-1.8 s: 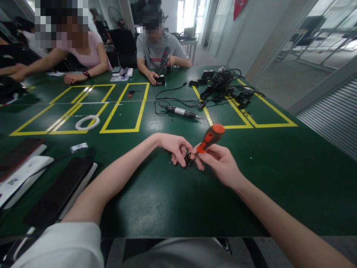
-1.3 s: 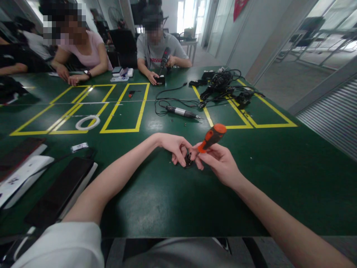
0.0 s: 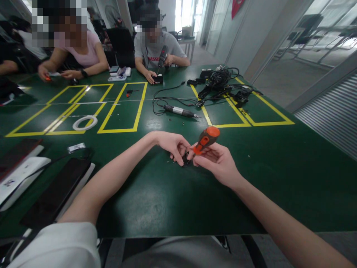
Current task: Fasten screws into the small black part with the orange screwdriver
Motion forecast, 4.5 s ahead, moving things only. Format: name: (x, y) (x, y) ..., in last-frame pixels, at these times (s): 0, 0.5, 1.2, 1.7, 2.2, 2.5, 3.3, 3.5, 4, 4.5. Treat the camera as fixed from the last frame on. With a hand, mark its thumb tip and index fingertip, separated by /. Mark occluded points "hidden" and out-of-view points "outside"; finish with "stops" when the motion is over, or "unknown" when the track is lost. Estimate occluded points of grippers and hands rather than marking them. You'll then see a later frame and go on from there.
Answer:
orange and black screwdriver: (202, 144) (204, 144) (203, 142) (216, 141) (205, 143) (206, 132) (203, 141) (198, 138) stops
left hand: (183, 169)/(183, 161) (182, 168)/(184, 161) (183, 168)/(185, 159) (182, 166)/(185, 156) (181, 165)/(186, 158) (181, 165)/(186, 157) (181, 165)/(185, 158) (180, 165)/(186, 160) (179, 165)/(184, 158) (180, 155)/(183, 155)
right hand: (193, 158)/(191, 152) (196, 154)/(192, 153) (194, 154)/(194, 151) (191, 153)/(199, 146) (188, 156)/(192, 153) (194, 148)/(192, 144) (188, 154)/(192, 152) (193, 149)/(188, 150) stops

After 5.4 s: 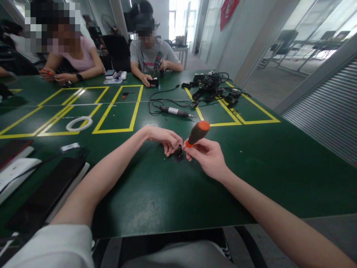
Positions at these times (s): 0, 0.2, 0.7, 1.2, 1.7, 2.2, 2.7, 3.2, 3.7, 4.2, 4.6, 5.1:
orange and black screwdriver: (193, 138) (196, 131) (193, 135) (194, 134) (191, 136) (193, 135) (192, 135) (193, 134) (194, 131) (193, 131) (195, 134) (193, 135)
right hand: (182, 150)/(184, 150) (188, 144)/(183, 144) (186, 145)/(183, 146) (188, 144)/(184, 148) (187, 145)/(183, 148) (187, 144)/(184, 147) (187, 145)/(183, 149) stops

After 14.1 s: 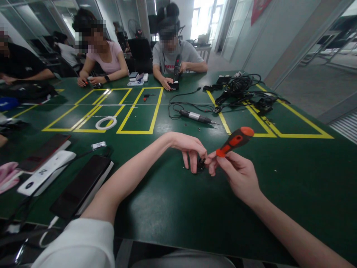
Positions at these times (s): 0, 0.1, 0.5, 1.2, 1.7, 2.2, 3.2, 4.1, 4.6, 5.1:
orange and black screwdriver: (227, 147) (227, 147) (225, 149) (226, 150) (226, 149) (227, 149) (206, 159) (202, 148) stops
small black part: (201, 163) (201, 163) (200, 163) (201, 163) (201, 163) (201, 163) (200, 159) (204, 155) (204, 158) (209, 158)
left hand: (200, 160)/(202, 164) (200, 160)/(203, 166) (199, 161)/(205, 165) (200, 160)/(204, 165) (200, 160)/(203, 165) (202, 160)/(203, 164) (193, 167)/(198, 160) (194, 160)/(200, 146) (197, 161)/(200, 158) (204, 164)/(207, 158)
right hand: (216, 156)/(208, 160) (214, 158)/(210, 158) (215, 158)/(209, 160) (211, 159)/(209, 161) (213, 159)/(210, 162) (216, 158)/(211, 165) (204, 163)/(211, 171) (200, 163)/(201, 154) (203, 166)/(205, 160) (205, 166)/(211, 162)

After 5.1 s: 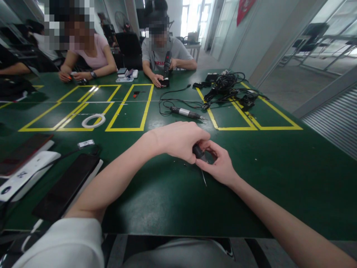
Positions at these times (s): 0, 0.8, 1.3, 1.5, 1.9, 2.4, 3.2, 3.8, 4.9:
orange and black screwdriver: (202, 170) (202, 170) (199, 150) (202, 137) (223, 134) (214, 139) (210, 145) (211, 136) (211, 145)
small black part: (197, 151) (194, 151) (191, 152) (191, 152) (192, 156) stops
left hand: (193, 157)/(196, 151) (188, 158)/(193, 154) (186, 158)/(194, 156) stops
right hand: (195, 159)/(199, 155) (192, 162)/(193, 156) (197, 155)/(196, 148) (204, 143)/(203, 133) (208, 148)/(214, 134) (202, 152)/(204, 142) (196, 154)/(202, 153) (199, 151)/(196, 148) (194, 155)/(203, 158)

